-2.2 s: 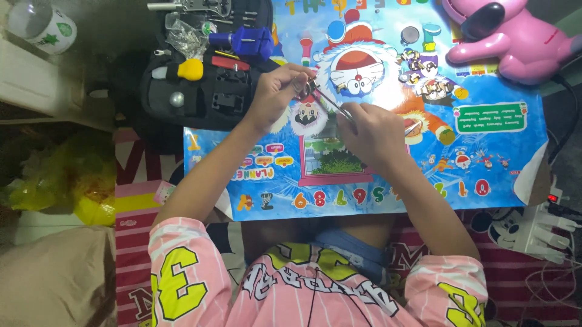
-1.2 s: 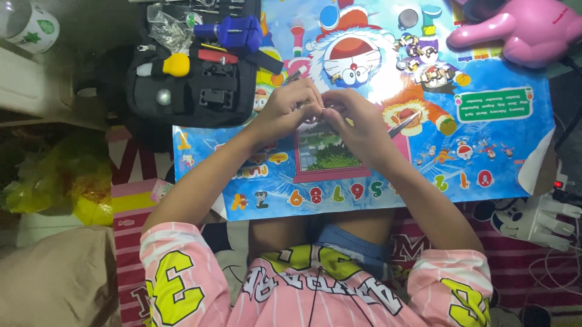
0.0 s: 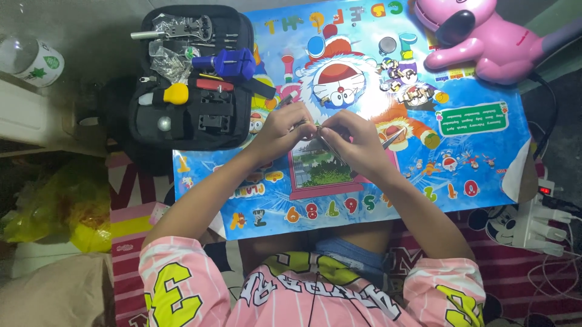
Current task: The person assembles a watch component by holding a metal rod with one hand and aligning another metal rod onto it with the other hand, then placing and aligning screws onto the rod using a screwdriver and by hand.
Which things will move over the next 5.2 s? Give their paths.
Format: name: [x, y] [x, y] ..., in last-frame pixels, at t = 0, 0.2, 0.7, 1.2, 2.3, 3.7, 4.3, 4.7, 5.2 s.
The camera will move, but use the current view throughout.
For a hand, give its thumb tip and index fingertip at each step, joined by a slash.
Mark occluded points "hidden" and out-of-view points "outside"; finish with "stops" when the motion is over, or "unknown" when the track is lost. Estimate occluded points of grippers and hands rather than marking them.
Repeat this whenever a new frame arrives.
small metal wristwatch: [308, 133] [310, 133] [310, 134] [310, 134] [312, 135] [306, 128] [294, 126] [296, 124] [303, 123]
left hand: [315, 127]/[306, 137] [316, 127]/[307, 137] [315, 128]/[306, 137] [315, 129]/[305, 139] [316, 130]/[306, 140] [311, 121]/[303, 133] [306, 115]/[301, 127] [309, 122]/[308, 129] [312, 116]/[316, 117]
right hand: [323, 131]/[320, 132] [322, 132]/[318, 132] [322, 133]/[318, 132] [323, 133]/[318, 132] [326, 133]/[323, 130] [320, 136]/[317, 134] [349, 106]/[345, 113] [374, 99]/[368, 102] [395, 83]/[396, 72]

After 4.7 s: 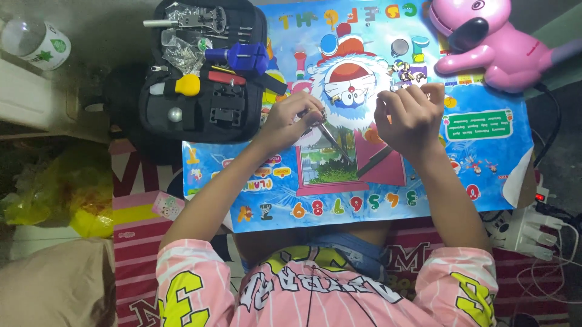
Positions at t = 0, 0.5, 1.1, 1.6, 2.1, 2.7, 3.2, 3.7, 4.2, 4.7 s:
left hand: [323, 117]/[320, 124] [325, 111]/[328, 111] [322, 102]/[322, 104] [326, 118]/[326, 112] [325, 116]/[329, 116] [323, 120]/[327, 117] [324, 133]/[324, 127] stops
right hand: [388, 96]/[382, 98] [408, 80]/[410, 70] [370, 98]/[367, 90] [354, 108]/[348, 108] [350, 123]/[340, 117] [342, 131]/[335, 120] [339, 129]/[333, 114] [334, 132]/[334, 120] [335, 134]/[331, 122] [336, 128]/[333, 122]

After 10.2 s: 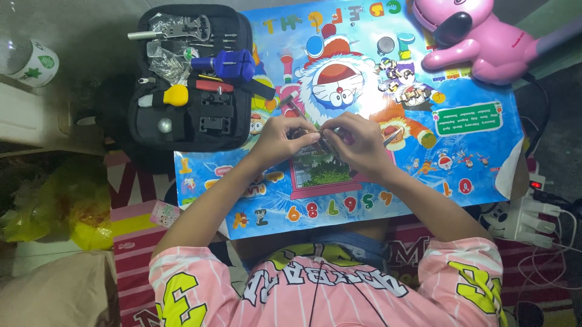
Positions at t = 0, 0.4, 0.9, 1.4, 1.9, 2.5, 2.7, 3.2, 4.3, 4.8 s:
small metal wristwatch: [303, 134] [301, 133] [302, 133] [301, 132] [303, 132] [302, 131] [301, 131] [300, 130] [296, 123] [297, 128]
left hand: [315, 137]/[317, 134] [314, 138]/[316, 133] [314, 139]/[316, 135] [315, 136]/[316, 134] [315, 135]/[315, 132] [314, 135]/[315, 133] [313, 135]/[315, 133] [313, 133]/[316, 130] [308, 124]/[311, 122] [314, 127]/[313, 128]
right hand: [325, 129]/[322, 126] [324, 129]/[321, 128] [322, 131]/[320, 130] [322, 129]/[317, 128] [321, 128]/[320, 127] [323, 129]/[320, 128] [323, 130]/[320, 128] [383, 85]/[381, 74] [366, 89]/[365, 89] [369, 85]/[370, 94]

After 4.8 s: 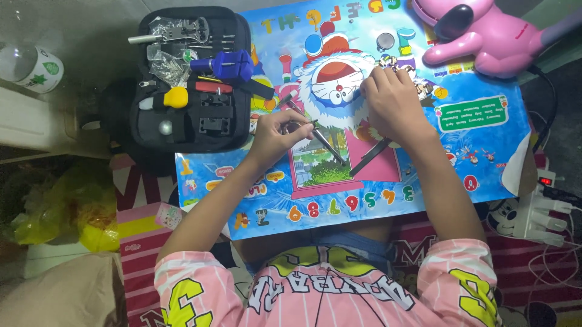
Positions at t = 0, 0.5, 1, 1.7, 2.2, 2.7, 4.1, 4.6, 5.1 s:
small metal wristwatch: [296, 128] [295, 128] [297, 133] [301, 141] stops
left hand: [313, 126]/[311, 127] [313, 127]/[312, 129] [313, 134]/[311, 133] [319, 142]/[311, 140] [316, 140]/[310, 143] [316, 142]/[311, 142] stops
right hand: [367, 83]/[369, 92] [364, 85]/[356, 67] [343, 119]/[333, 121] [321, 130]/[314, 131] [320, 128]/[314, 127] [321, 128]/[313, 128] stops

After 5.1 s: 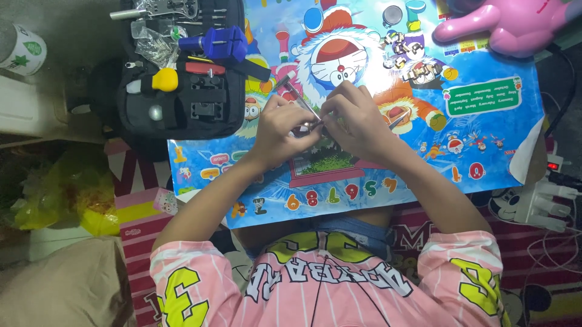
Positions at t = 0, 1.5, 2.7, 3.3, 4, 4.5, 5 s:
left hand: [322, 125]/[318, 124] [320, 125]/[319, 121] [320, 131]/[311, 132] [320, 134]/[311, 134] [316, 122]/[310, 129] [325, 123]/[316, 129] [328, 125]/[316, 130]

